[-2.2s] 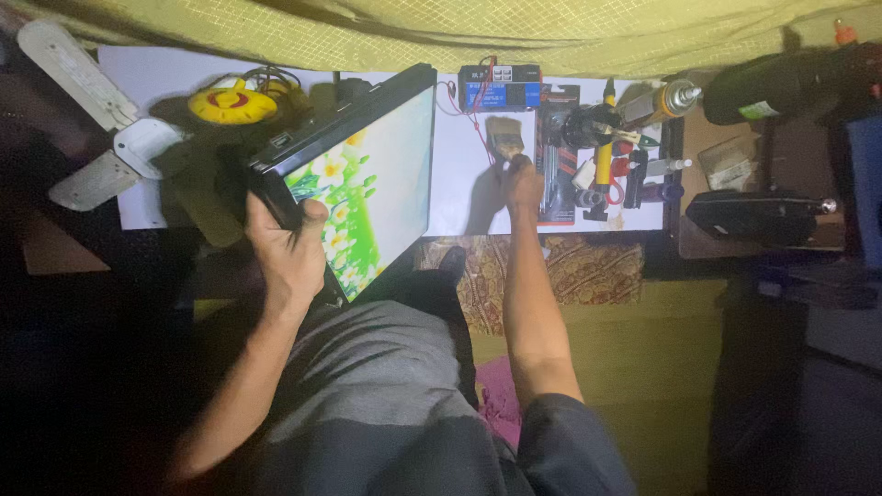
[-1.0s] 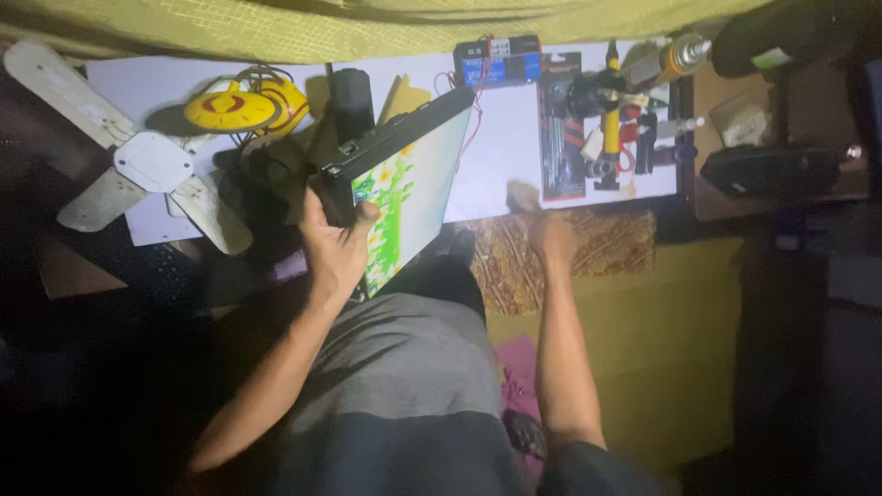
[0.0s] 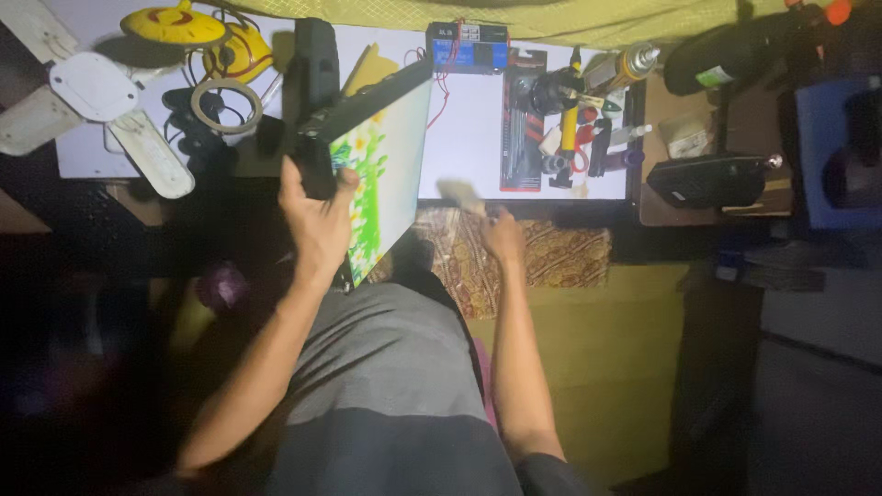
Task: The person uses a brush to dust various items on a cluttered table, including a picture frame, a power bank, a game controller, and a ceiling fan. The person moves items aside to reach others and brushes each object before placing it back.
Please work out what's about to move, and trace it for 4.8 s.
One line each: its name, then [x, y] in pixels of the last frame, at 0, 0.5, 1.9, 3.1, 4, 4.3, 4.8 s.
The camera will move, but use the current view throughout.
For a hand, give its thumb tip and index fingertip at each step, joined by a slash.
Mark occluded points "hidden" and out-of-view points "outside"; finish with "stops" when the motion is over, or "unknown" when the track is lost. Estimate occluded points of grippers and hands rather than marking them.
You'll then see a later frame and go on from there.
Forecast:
black laptop with floral cover: [375, 172] [452, 225] [419, 268] [324, 155] [352, 145] [409, 162] [473, 178]
paintbrush with red-tipped handle: [470, 204] [600, 225] [499, 180] [449, 208] [469, 205] [520, 184] [564, 168]
left hand: [355, 164]/[324, 147] [446, 221]/[413, 197] [402, 273]/[368, 261] [304, 151]/[266, 130] [333, 142]/[308, 123] [380, 123]/[367, 123] [443, 132]/[449, 146]
right hand: [479, 212]/[487, 211] [594, 239]/[602, 235] [508, 199]/[515, 187] [447, 207]/[453, 207] [467, 210]/[485, 210] [491, 215]/[485, 216] [512, 205]/[527, 208]

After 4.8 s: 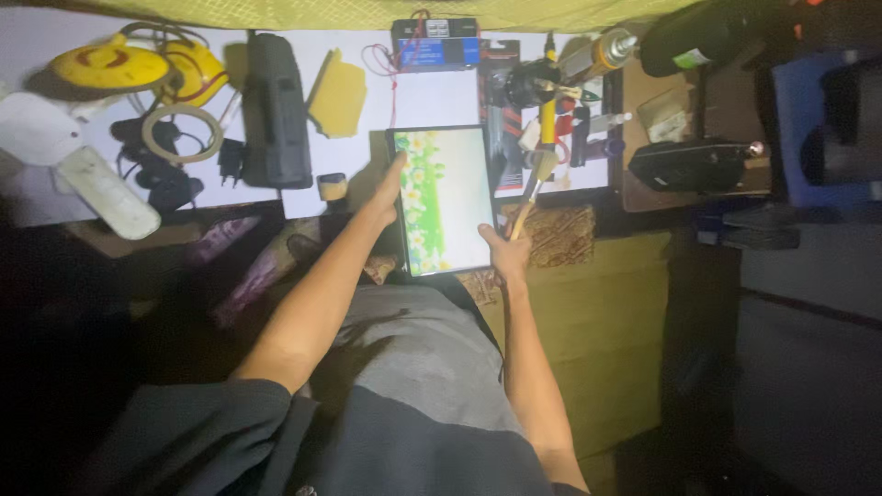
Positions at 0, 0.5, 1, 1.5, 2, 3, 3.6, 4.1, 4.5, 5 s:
black laptop with floral cover: [441, 200] [455, 173] [449, 155] [448, 152] [441, 141] [441, 142] [442, 139] [424, 144] stops
paintbrush with red-tipped handle: [535, 186] [545, 158] [531, 151] [525, 144] [530, 162] [505, 156] [503, 153] [439, 108] [423, 193] [432, 220]
left hand: [405, 154]/[415, 164] [418, 142]/[405, 139] [421, 155]/[403, 126] [435, 183]/[412, 182] [430, 174]/[402, 170] [426, 174]/[403, 169] [427, 176]/[409, 170] [408, 194]/[379, 156] [346, 210]/[320, 199] [342, 198]/[304, 193]
right hand: [484, 228]/[500, 229] [494, 197]/[514, 206] [485, 187]/[494, 196] [487, 179]/[498, 190] [496, 203]/[505, 208] [478, 201]/[487, 202] [477, 198]/[488, 205] [449, 126]/[455, 113] [439, 204]/[444, 206] [451, 234]/[454, 226]

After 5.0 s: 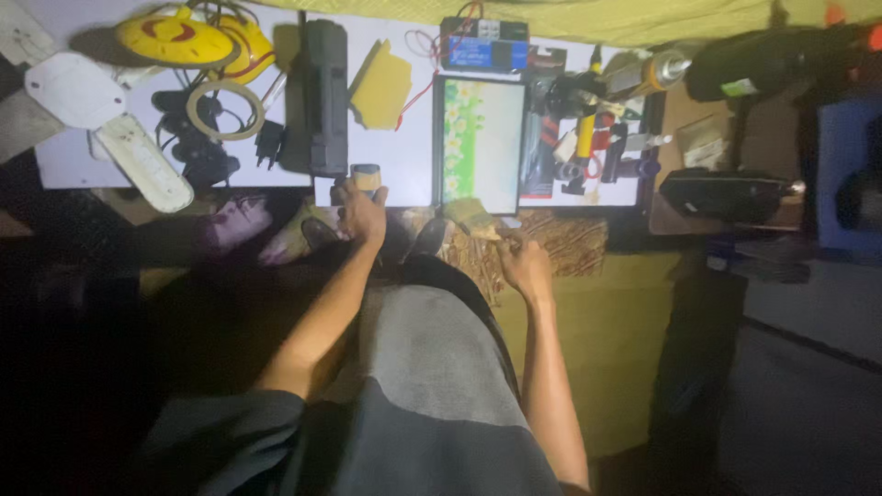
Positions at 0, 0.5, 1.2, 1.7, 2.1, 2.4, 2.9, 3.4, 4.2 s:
paintbrush with red-tipped handle: [481, 226] [509, 178] [420, 190] [393, 207] [398, 229] [444, 213] [595, 211] [617, 253] [555, 238]
black plug adapter with tan tape: [365, 180] [417, 177] [314, 172] [272, 175] [301, 174] [359, 158] [456, 204] [538, 234] [417, 193]
left hand: [386, 193]/[349, 185] [421, 210]/[396, 166] [317, 196]/[284, 170] [263, 192]/[250, 165] [268, 183]/[296, 176] [326, 176]/[358, 178] [438, 219]/[478, 206] [567, 277]/[593, 235] [432, 226]/[441, 198]
right hand: [500, 242]/[501, 234] [545, 215]/[541, 191] [433, 208]/[439, 199] [398, 219]/[407, 222] [413, 245]/[418, 236] [478, 257]/[483, 236] [607, 269]/[616, 255] [657, 287]/[662, 269] [607, 265]/[593, 262]

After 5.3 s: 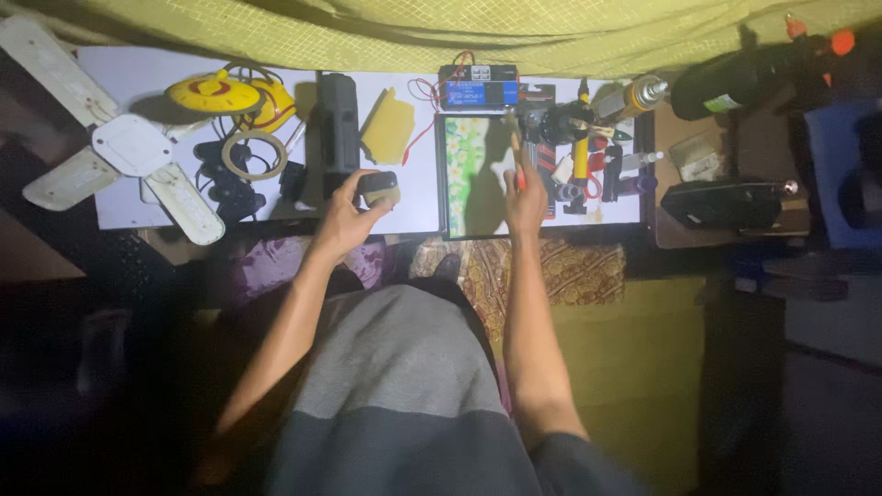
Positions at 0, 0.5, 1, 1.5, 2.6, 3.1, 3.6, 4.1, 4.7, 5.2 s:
paintbrush with red-tipped handle: [517, 149] [468, 141] [475, 225] [545, 236] [561, 266] [554, 265] [547, 239] [513, 204] [503, 158] [512, 203]
black plug adapter with tan tape: [379, 189] [353, 179] [400, 176] [418, 192] [478, 193] [511, 144] [501, 137] stops
yellow sponge: [387, 128] [387, 128] [387, 128] [387, 128] [387, 128] [387, 128] [405, 115] [438, 140] [385, 192] [403, 198]
left hand: [390, 203]/[383, 176] [369, 193]/[361, 175] [400, 179]/[400, 168] [415, 190]/[414, 187] [481, 189]/[475, 185] [512, 145]/[492, 139] [428, 142]/[395, 119] [428, 172]/[424, 131] [378, 225]/[376, 192] [378, 215]/[391, 184]
right hand: [510, 172]/[523, 152] [471, 160]/[467, 140] [494, 236]/[496, 231] [553, 251]/[553, 244] [586, 290]/[577, 287] [586, 286]/[575, 281] [581, 261]/[571, 257] [560, 233]/[548, 226] [550, 192]/[535, 186] [543, 232]/[539, 221]

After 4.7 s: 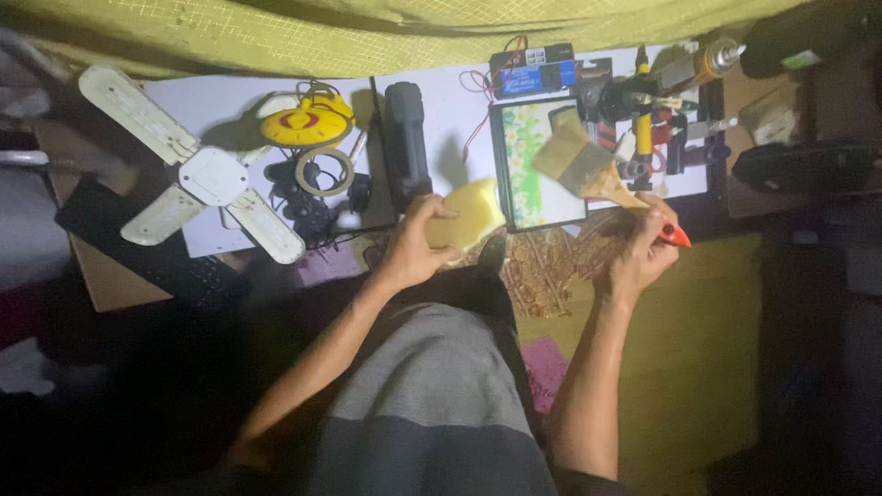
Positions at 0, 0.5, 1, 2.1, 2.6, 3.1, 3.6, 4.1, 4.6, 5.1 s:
paintbrush with red-tipped handle: [593, 174] [606, 223] [608, 258] [731, 266] [586, 268] [576, 269] [587, 221] [616, 246] [665, 266] [600, 254]
yellow sponge: [464, 216] [479, 217] [494, 223] [569, 241] [476, 262] [500, 232] [516, 211] [532, 210] [543, 206] [522, 182]
left hand: [458, 250]/[455, 217] [456, 239]/[465, 203] [463, 249]/[475, 203] [552, 266]/[562, 226] [465, 259]/[474, 244] [489, 240]/[494, 232] [511, 219]/[496, 208] [528, 213]/[509, 199] [531, 210]/[506, 196] [431, 228]/[422, 231]
right hand: [650, 210]/[630, 202] [645, 256]/[637, 241] [590, 254]/[587, 238] [866, 259]/[812, 258] [713, 220]/[677, 227] [557, 278]/[565, 255] [574, 219]/[585, 210] [609, 254]/[606, 250] [651, 258]/[642, 249] [594, 242]/[597, 269]

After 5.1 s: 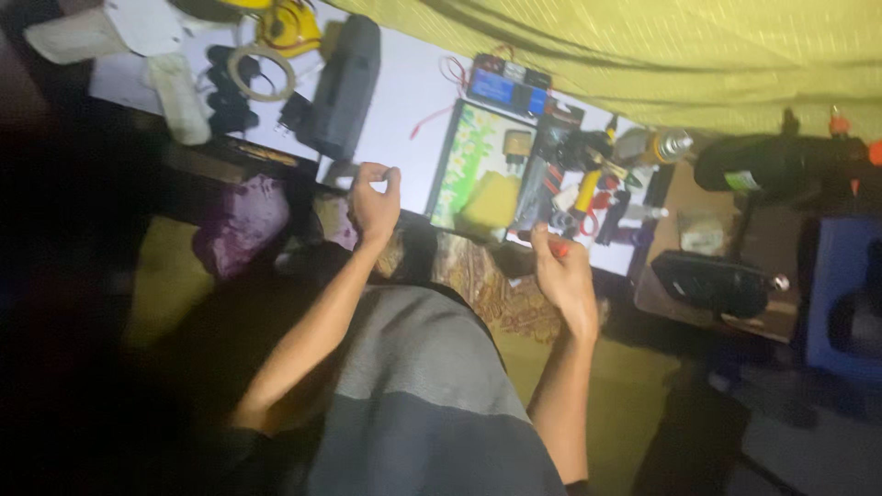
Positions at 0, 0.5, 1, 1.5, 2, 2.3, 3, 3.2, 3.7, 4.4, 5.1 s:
paintbrush with red-tipped handle: [543, 245] [461, 208] [425, 184] [368, 4] [369, 97] [361, 109] [412, 43] [375, 127] [399, 147] [401, 86] [441, 73]
dark gray plastic tool case: [343, 87] [340, 77] [347, 96] [288, 148] [273, 134] [287, 133] [300, 119] [304, 120] [343, 122] [302, 133] [297, 137]
red wire with clip: [433, 116] [433, 116] [433, 116] [433, 116] [433, 116] [433, 116] [433, 116] [433, 116] [433, 116] [432, 70] [430, 25]
left hand: [395, 172]/[385, 174] [332, 77]/[316, 74] [332, 87]/[327, 90] [259, 146]/[241, 136] [245, 136]/[227, 126] [258, 131]/[240, 121] [269, 118]/[249, 111] [280, 121]/[259, 117] [321, 130]/[304, 121] [287, 137]/[267, 133] [281, 134]/[263, 131]
right hand: [541, 230]/[535, 260] [479, 192]/[466, 203] [430, 188]/[433, 181] [376, 28]/[366, 2] [372, 95]/[363, 91] [361, 124]/[355, 108] [418, 60]/[412, 47] [377, 150]/[375, 135] [404, 168]/[401, 150] [395, 114]/[397, 92] [442, 85]/[437, 72]

